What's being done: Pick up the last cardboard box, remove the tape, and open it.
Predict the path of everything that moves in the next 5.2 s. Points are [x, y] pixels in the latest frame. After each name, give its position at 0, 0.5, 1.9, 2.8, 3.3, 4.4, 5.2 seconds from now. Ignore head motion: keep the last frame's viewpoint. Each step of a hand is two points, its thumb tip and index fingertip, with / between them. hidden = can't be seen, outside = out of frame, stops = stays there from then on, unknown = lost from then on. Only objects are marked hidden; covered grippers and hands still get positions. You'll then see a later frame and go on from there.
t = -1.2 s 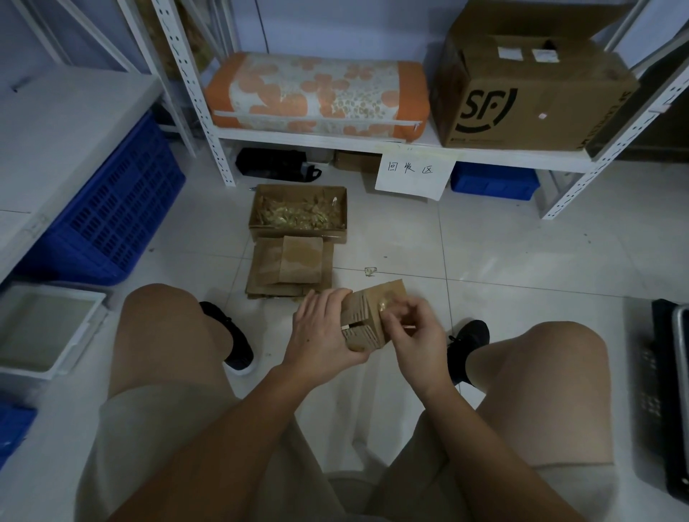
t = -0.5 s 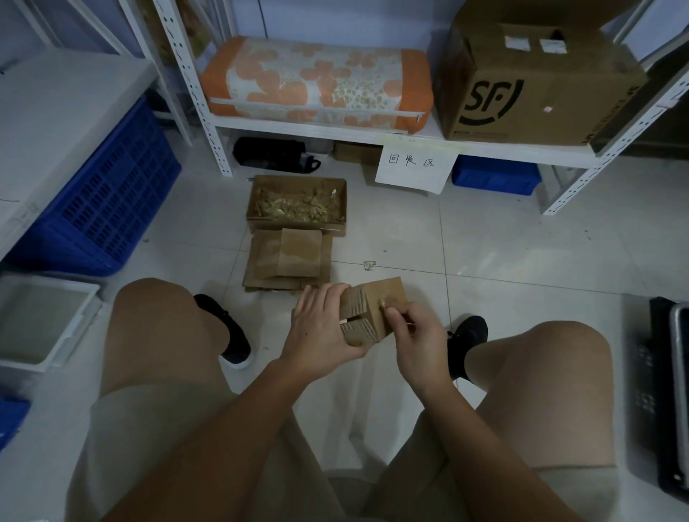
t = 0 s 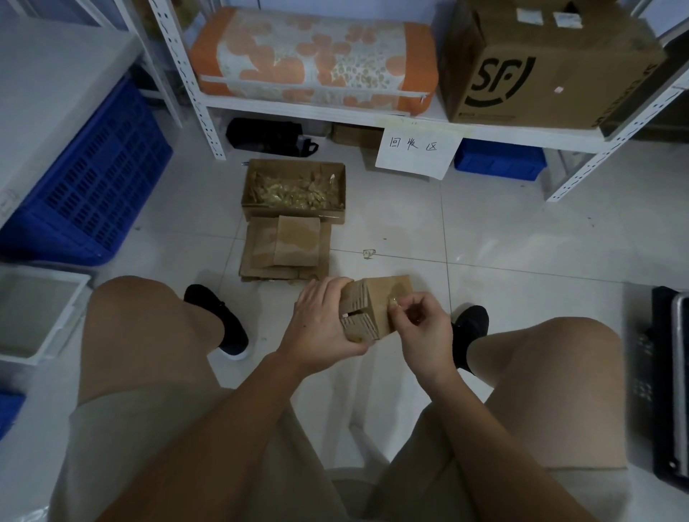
small brown cardboard box: [372, 307] [329, 291] [321, 226] [360, 322] [377, 321] [374, 301] [377, 285]
crumpled piece of clear tape: [393, 301] [395, 285] hidden hidden hidden hidden hidden
left hand: [373, 339]/[352, 284] [345, 304]/[307, 274] [336, 239]/[316, 210] [356, 346]/[344, 278] [379, 342]/[370, 287] [376, 359]/[365, 294] [351, 309]/[351, 263]
right hand: [395, 308]/[400, 309] [395, 287]/[397, 279] [323, 236]/[319, 201] [380, 344]/[376, 295] [424, 332]/[408, 307] [408, 337]/[403, 315] [415, 325]/[418, 320]

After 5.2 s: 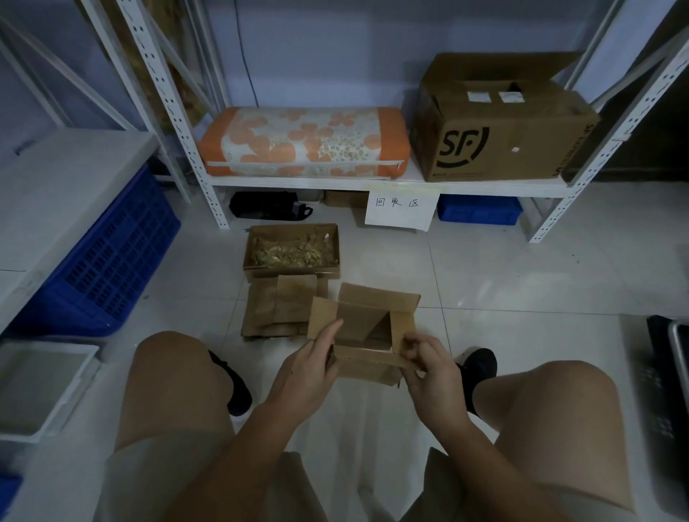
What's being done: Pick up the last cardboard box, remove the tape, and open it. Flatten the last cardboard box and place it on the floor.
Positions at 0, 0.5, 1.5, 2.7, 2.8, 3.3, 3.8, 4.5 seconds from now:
small brown cardboard box: [364, 333] [366, 329] [377, 343] [361, 352] [359, 353] [333, 350] [295, 301] [290, 300]
left hand: [341, 356]/[338, 314] [341, 361]/[340, 318] [351, 348]/[344, 321] [348, 361]/[318, 299] [346, 364]/[314, 301] [322, 360]/[293, 309] [288, 306]/[267, 275] [280, 302]/[265, 284]
right hand: [404, 368]/[404, 362] [394, 377]/[388, 333] [392, 355]/[453, 302] [387, 355]/[412, 310] [383, 357]/[409, 310] [351, 352]/[370, 307] [316, 304]/[326, 277] [303, 303]/[313, 286]

